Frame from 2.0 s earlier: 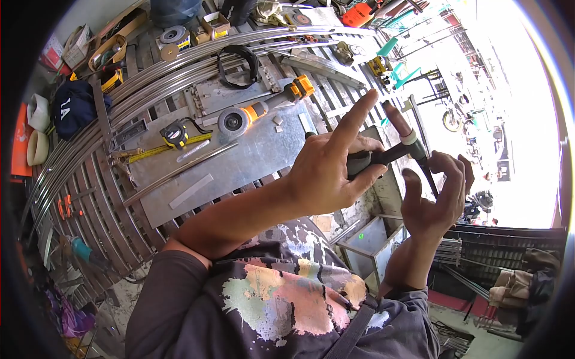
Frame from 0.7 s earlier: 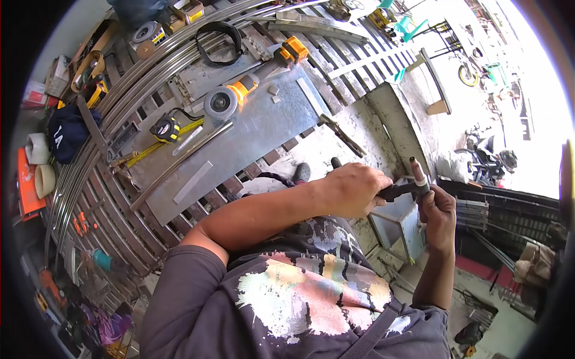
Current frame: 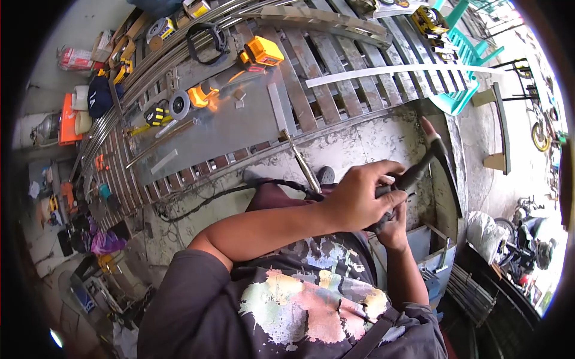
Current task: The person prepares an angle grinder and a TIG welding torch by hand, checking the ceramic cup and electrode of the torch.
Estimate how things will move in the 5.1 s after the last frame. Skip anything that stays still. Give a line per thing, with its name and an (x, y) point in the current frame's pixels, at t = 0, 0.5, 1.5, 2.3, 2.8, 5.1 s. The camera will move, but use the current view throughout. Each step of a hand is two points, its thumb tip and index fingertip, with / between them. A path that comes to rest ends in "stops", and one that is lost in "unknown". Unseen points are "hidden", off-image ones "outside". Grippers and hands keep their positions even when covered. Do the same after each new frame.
black TIG welding torch with cable: (413, 173) (419, 138) (509, 137) (556, 146) hidden hidden
dark grey work glove with red cuff: (381, 214) (308, 209) (235, 231) (255, 200) (153, 244) hidden
left hand: (401, 196)/(402, 172) (313, 171)/(310, 167) (229, 212)/(233, 220) (239, 195)/(244, 194) (145, 252)/(146, 248) unknown
right hand: (365, 215)/(377, 186) (404, 161)/(422, 147) (499, 144)/(513, 141) (541, 135)/(543, 135) (417, 127)/(415, 134) unknown

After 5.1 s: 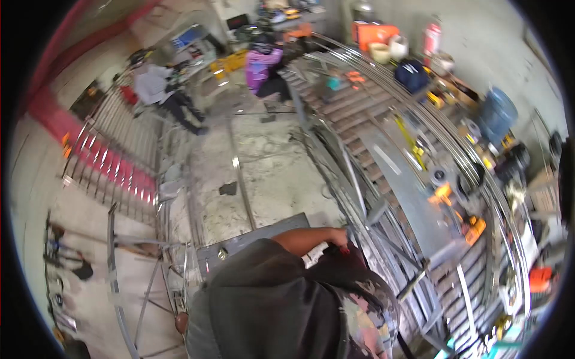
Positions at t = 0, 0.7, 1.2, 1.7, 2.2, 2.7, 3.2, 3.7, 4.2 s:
black TIG welding torch with cable: hidden (454, 324) (438, 304) (443, 307) (435, 290) (399, 248) (392, 229) (383, 204) (385, 197)
dark grey work glove with red cuff: hidden (377, 262) (403, 268) (403, 270) (382, 259) (317, 251) (314, 242) (312, 235) hidden

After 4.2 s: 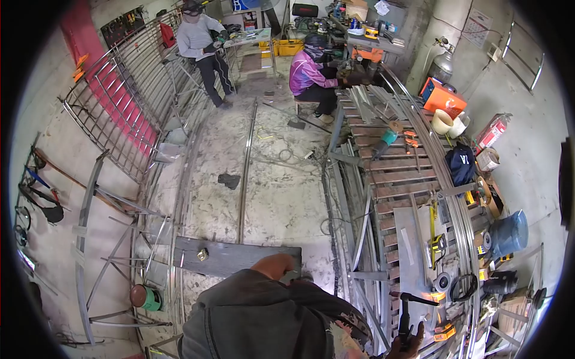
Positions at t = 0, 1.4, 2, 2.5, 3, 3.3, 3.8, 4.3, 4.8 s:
black TIG welding torch with cable: (405, 318) (418, 317) hidden hidden hidden hidden hidden hidden hidden
left hand: (282, 275)/(283, 271) (325, 246)/(323, 230) (273, 213)/(262, 212) (238, 143)/(233, 146) (222, 127)/(216, 129) (206, 124)/(200, 128) (205, 111)/(199, 114) (211, 89)/(210, 91) (212, 97)/(211, 99)
right hand: (398, 337)/(422, 323) (408, 327)/(420, 323) (350, 266)/(359, 263) (350, 183)/(358, 187) (308, 129)/(318, 129) (287, 111)/(295, 113) (280, 99)/(284, 102) (223, 115)/(219, 120) (205, 100)/(198, 102)

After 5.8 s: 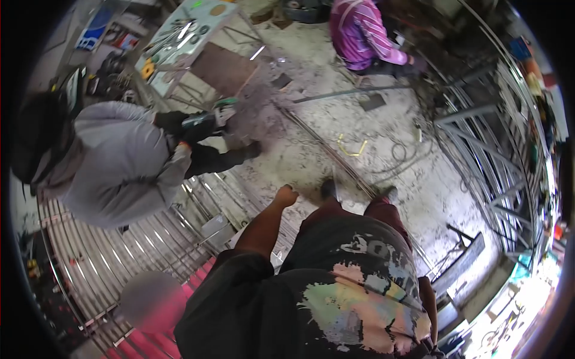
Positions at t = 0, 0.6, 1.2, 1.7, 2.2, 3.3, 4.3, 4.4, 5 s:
left hand: (297, 193)/(291, 190) (293, 205)/(288, 204) (296, 208)/(290, 208) (304, 202)/(298, 200) stops

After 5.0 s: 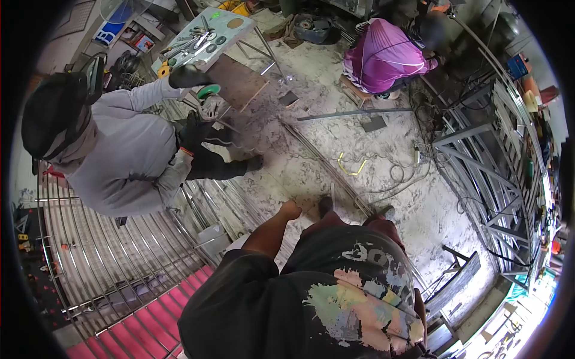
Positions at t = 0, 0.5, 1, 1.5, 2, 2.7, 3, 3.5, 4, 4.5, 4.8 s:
left hand: (301, 209)/(295, 208) (302, 213)/(294, 212) (307, 210)/(300, 208) (334, 206)/(326, 206) (433, 162)/(424, 146) (439, 17)/outside (410, 1)/outside outside (394, 150)/(390, 147) (437, 177)/(432, 170) (461, 186)/(461, 172)
right hand: (401, 284)/(400, 298) (402, 284)/(401, 298) (405, 284)/(403, 297) (428, 270)/(428, 284) (476, 260)/(474, 267) (475, 242)/(471, 246) (478, 242)/(474, 246) (475, 242)/(473, 248) (464, 259)/(458, 270) (443, 291)/(434, 299) (437, 295)/(428, 300)

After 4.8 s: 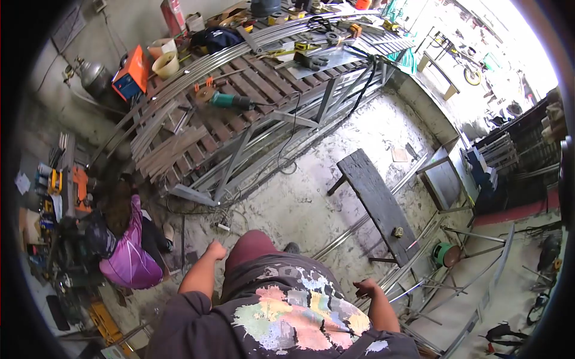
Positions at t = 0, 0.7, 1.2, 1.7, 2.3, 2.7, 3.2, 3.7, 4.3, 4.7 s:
black TIG welding torch with cable: (361, 52) (361, 52) (361, 52) (361, 52) (358, 49) (373, 40) (366, 45) (364, 48) (370, 47) (383, 38)
left hand: (227, 250)/(215, 241) (306, 133)/(305, 117) (320, 77)/(318, 66) (326, 64)/(326, 63) (358, 62)/(355, 60) (360, 62)/(357, 60) (371, 82)/(364, 79) (377, 83)/(367, 82) (372, 80)/(363, 78) (363, 66)/(358, 63)
right hand: (350, 284)/(354, 291) (357, 228)/(362, 237) (372, 126)/(378, 132) (373, 61)/(375, 60) (367, 51)/(364, 48) (380, 43)/(377, 40) (378, 48)/(371, 43) (376, 49)/(368, 45) (381, 45)/(375, 41) (393, 41)/(392, 38)

